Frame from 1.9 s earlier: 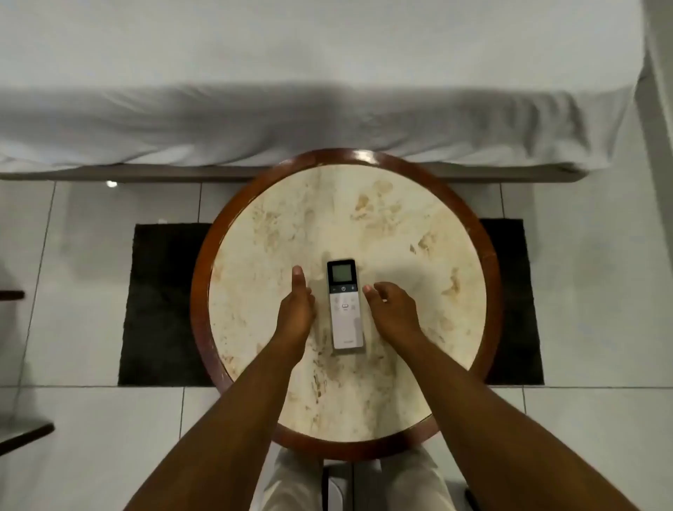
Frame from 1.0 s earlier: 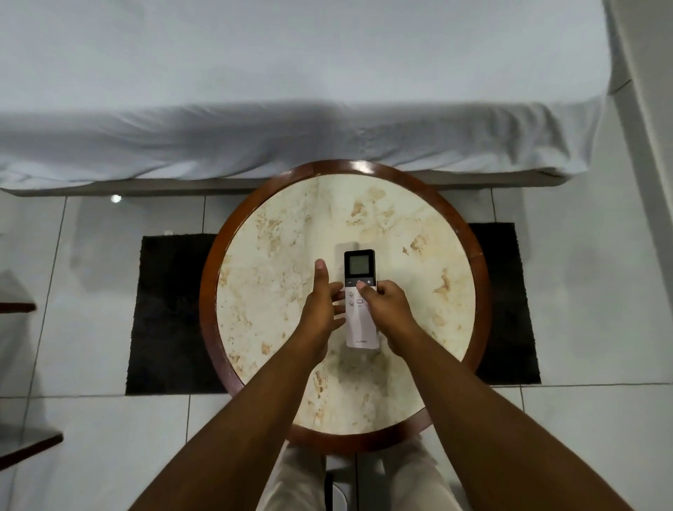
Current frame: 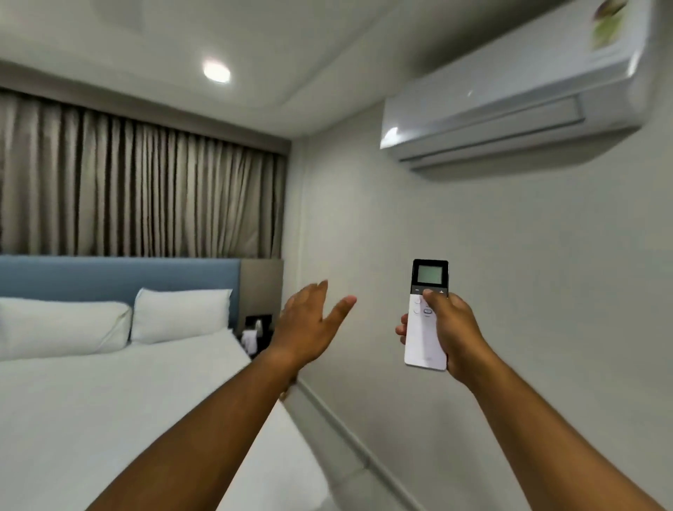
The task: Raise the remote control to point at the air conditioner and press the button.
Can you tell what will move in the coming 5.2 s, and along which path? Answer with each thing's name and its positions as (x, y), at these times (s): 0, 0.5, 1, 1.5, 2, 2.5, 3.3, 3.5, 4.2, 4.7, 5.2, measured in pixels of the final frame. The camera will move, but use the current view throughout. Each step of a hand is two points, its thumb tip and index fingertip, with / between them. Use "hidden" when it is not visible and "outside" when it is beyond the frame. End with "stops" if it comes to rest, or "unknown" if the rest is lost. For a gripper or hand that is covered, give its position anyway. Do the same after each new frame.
white remote control with black display end: (428, 314) (599, 182) (634, 157) (609, 161) (601, 162) (607, 164) (592, 170) (591, 172) (590, 175) (595, 174) (603, 173)
left hand: (357, 292)/(330, 271) (475, 173)/(429, 120) (512, 162)/(465, 99) (504, 162)/(456, 99) (496, 163)/(445, 104) (502, 163)/(449, 102) (481, 170)/(432, 110) (482, 171)/(433, 111) (483, 172)/(434, 112) (483, 172)/(433, 116) (485, 174)/(435, 117)
right hand: (431, 288)/(422, 296) (595, 149)/(578, 175) (629, 122)/(609, 148) (610, 123)/(590, 147) (600, 126)/(580, 149) (600, 151)/(594, 156) (586, 153)/(574, 162) (588, 155)/(576, 163) (586, 158)/(575, 164) (589, 157)/(581, 163) (596, 156)/(588, 162)

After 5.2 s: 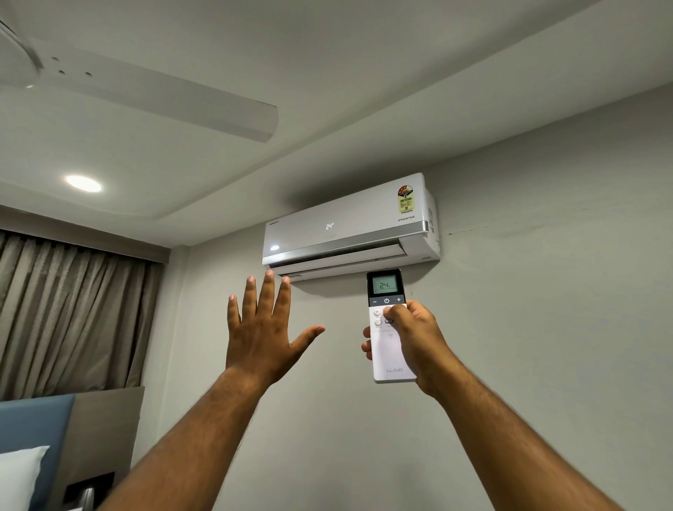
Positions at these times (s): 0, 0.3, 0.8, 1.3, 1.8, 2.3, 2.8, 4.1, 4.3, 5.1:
white remote control with black display end: (390, 326) (386, 326) (382, 326) (384, 329) (386, 329) (387, 326) (386, 328) (385, 332) (385, 336) (323, 360)
left hand: (319, 326)/(281, 278) (316, 324)/(278, 276) (311, 326)/(274, 278) (311, 328)/(275, 281) (314, 327)/(279, 280) (316, 326)/(280, 277) (315, 327)/(278, 279) (317, 329)/(281, 280) (317, 329)/(280, 280) (281, 340)/(270, 329)
right hand: (386, 312)/(383, 315) (383, 313)/(379, 316) (379, 312)/(375, 315) (380, 316)/(376, 319) (383, 316)/(379, 318) (384, 313)/(380, 315) (383, 316)/(378, 316) (383, 320)/(378, 321) (382, 324)/(377, 326) (332, 331)/(321, 348)

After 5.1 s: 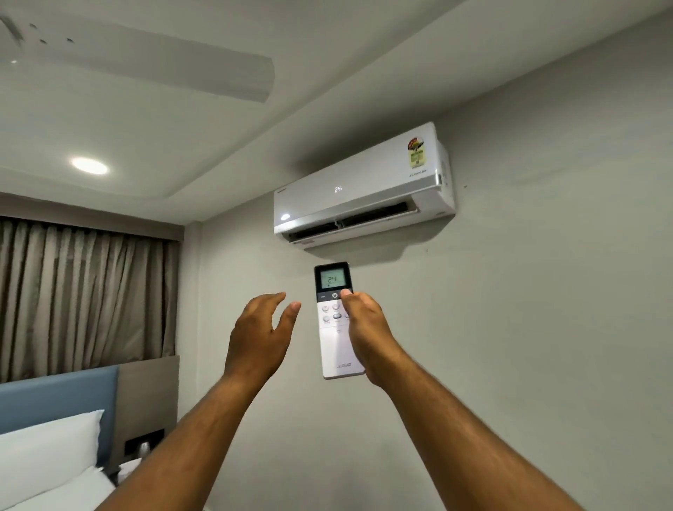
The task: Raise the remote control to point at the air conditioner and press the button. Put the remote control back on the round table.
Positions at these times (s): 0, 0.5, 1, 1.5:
white remote control with black display end: (339, 319) (198, 400) outside outside
left hand: (295, 303)/(284, 294) (168, 386)/(181, 389) outside unknown
right hand: (346, 291)/(336, 308) (210, 379)/(190, 390) outside outside

